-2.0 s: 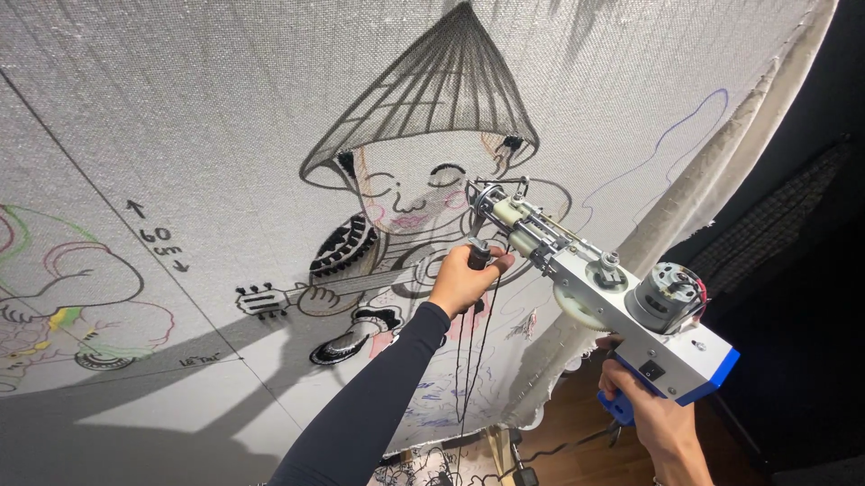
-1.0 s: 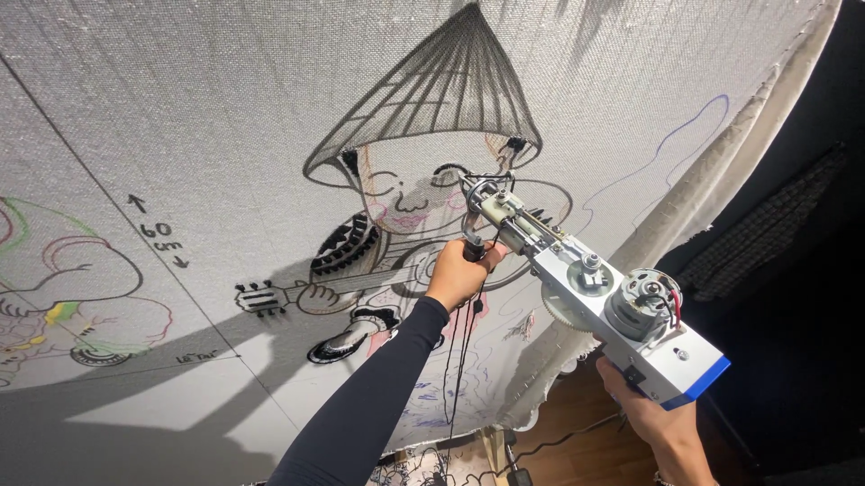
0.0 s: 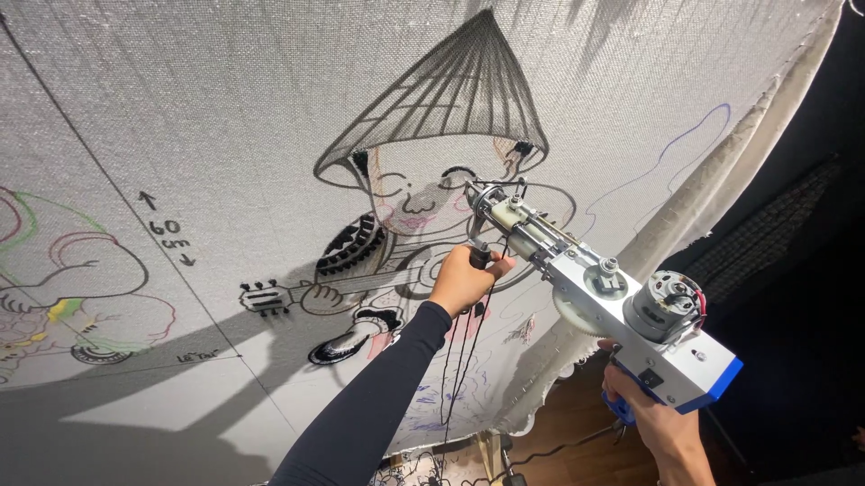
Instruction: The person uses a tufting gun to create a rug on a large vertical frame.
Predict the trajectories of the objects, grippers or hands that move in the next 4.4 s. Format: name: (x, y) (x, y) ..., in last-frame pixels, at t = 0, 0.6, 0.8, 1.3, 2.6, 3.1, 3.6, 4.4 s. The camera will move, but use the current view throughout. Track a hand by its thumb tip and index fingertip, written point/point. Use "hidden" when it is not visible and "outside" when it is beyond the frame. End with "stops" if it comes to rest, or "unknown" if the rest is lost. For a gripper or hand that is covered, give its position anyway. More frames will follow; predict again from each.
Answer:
white and blue tufting gun: (612, 300) (601, 297) (588, 296) (457, 307) (432, 338) (433, 339) (429, 343) (428, 348)
left hand: (513, 264)/(493, 269) (496, 256)/(484, 262) (485, 258)/(477, 266) (389, 294)/(389, 300) (378, 303)/(385, 285) stops
right hand: (607, 371)/(605, 343) (600, 369)/(595, 346) (595, 372)/(595, 351) (513, 212)/(497, 211) (462, 191)/(463, 186) (457, 175)/(457, 177) (451, 178)/(458, 175) (448, 180)/(455, 176)

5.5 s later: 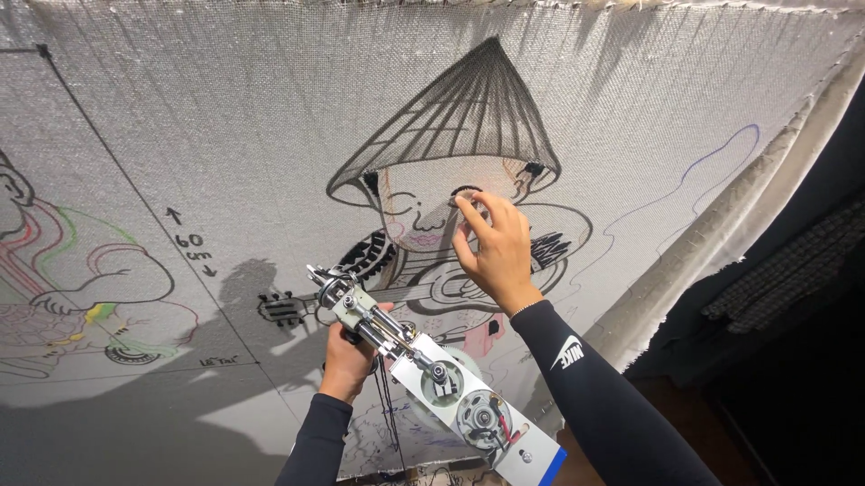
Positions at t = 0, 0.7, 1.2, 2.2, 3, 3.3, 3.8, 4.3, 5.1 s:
white and blue tufting gun: (432, 373) (438, 382) (468, 350) (629, 336) (598, 316) (597, 312) (583, 306) (560, 284) (566, 278)
left hand: (384, 328)/(390, 308) (388, 336)/(395, 316) (401, 323)/(399, 334) (528, 295)/(519, 304) (531, 280)/(508, 269) (530, 277)/(511, 266) (523, 269)/(508, 258) (503, 248)/(480, 249) (506, 239)/(477, 244)
right hand: (459, 231)/(460, 198) (465, 236)/(474, 193) (577, 344)/(520, 335) (640, 421)/(626, 404) (632, 417)/(638, 391) (625, 409)/(635, 386) (613, 399)/(620, 366) (593, 377)/(598, 313) (598, 364)/(606, 305)

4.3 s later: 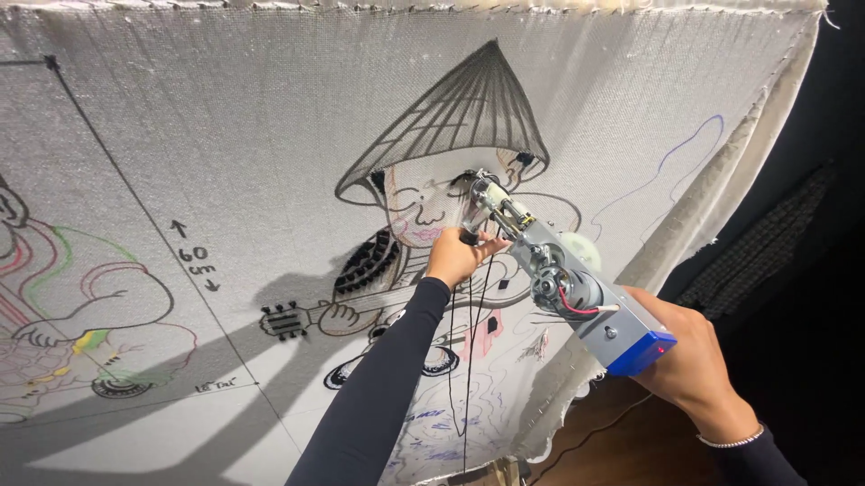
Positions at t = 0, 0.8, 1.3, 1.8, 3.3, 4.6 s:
left hand: (506, 246)/(483, 249) (509, 237)/(480, 244) (507, 237)/(481, 242) (506, 235)/(483, 240) (498, 233)/(467, 223) (503, 232)/(468, 233)
right hand: (607, 350)/(607, 293) (611, 338)/(612, 285) (609, 337)/(608, 289) (615, 334)/(612, 281) (633, 325)/(631, 271) (646, 321)/(631, 251)

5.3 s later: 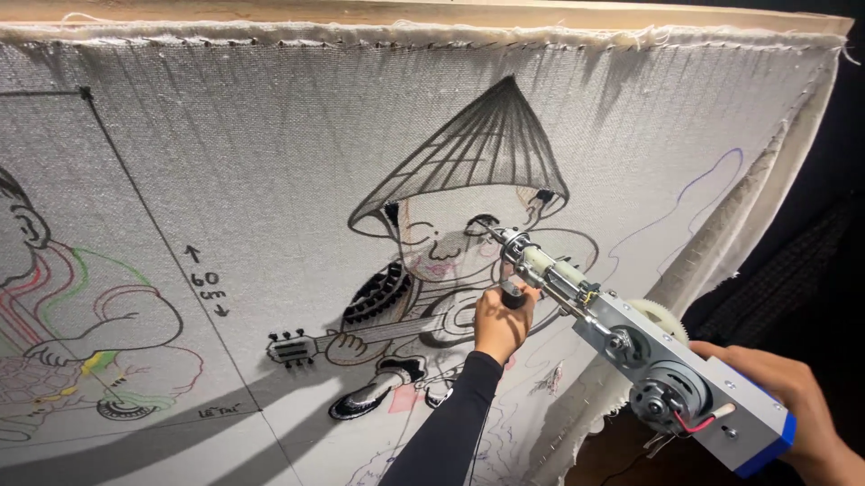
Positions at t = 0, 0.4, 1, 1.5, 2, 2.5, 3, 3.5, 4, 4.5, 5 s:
white and blue tufting gun: (641, 346) (669, 348) (580, 336) (462, 352) (450, 364) (460, 364) (465, 364) (467, 366) (471, 371) stops
left hand: (533, 291)/(527, 291) (563, 305)/(556, 322) (481, 321)/(482, 321) (396, 342)/(398, 348) (389, 338)/(399, 329) (398, 339)/(408, 318) (403, 332)/(412, 313) (407, 334)/(417, 314) (409, 331)/(419, 314) (415, 337)/(422, 319) (414, 335)/(425, 319)
right hand: (700, 405)/(694, 344) (700, 415)/(704, 400) (763, 370)/(637, 345) (512, 233)/(513, 231) (512, 231)/(516, 235) (508, 223)/(509, 224) (499, 228)/(507, 228) (505, 220)/(507, 222) (504, 238)/(513, 231) (501, 236)/(501, 221) (492, 269)/(496, 230)

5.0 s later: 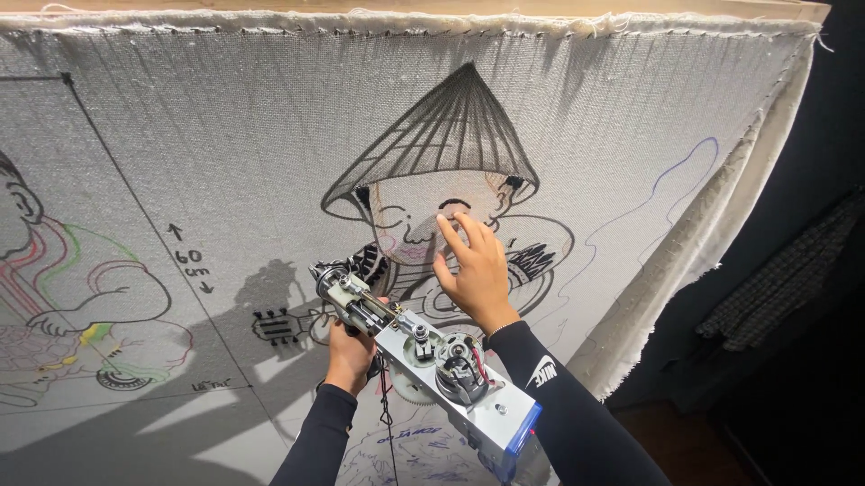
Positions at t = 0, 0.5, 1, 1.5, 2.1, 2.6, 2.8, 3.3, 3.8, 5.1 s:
white and blue tufting gun: (427, 359) (455, 321) (578, 306) (638, 327) (640, 330) (633, 325) (630, 322) (627, 320) (624, 319) (506, 282)
left hand: (373, 317)/(385, 301) (388, 307)/(390, 316) (468, 277)/(467, 276) (526, 285)/(520, 286) (527, 300)/(526, 298) (524, 303)/(518, 304) (523, 298)/(522, 298) (518, 300)/(519, 295) (520, 302)/(514, 302) (428, 291)/(425, 293)
right hand: (440, 254)/(442, 215) (499, 321)/(481, 304) (607, 412)/(587, 368) (650, 413)/(631, 398) (651, 413)/(628, 390) (646, 406)/(624, 384) (643, 402)/(620, 381) (640, 401)/(618, 380) (638, 400)/(617, 380) (544, 325)/(539, 319)

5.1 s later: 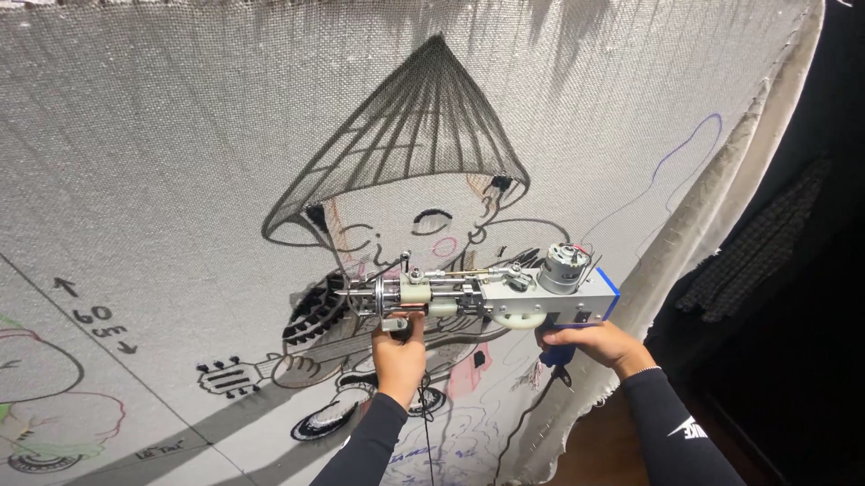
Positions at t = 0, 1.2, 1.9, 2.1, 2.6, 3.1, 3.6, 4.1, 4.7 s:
white and blue tufting gun: (507, 294) (546, 314) (635, 360) (644, 368) (656, 379) (678, 384) (678, 379) (664, 370) (641, 355)
left hand: (422, 314)/(417, 316) (466, 328)/(465, 327) (528, 357)/(500, 349) (530, 358)/(503, 338) (532, 364)/(524, 367) (537, 384)/(515, 364) (512, 361)/(500, 357) (499, 354)/(489, 350) (484, 334)/(474, 334)
right hand: (552, 338)/(546, 331) (586, 363)/(561, 342) (672, 434)/(641, 411) (683, 449)/(651, 426) (699, 469)/(662, 438) (700, 473)/(684, 428) (693, 468)/(687, 428) (677, 465)/(671, 423) (657, 456)/(651, 420)

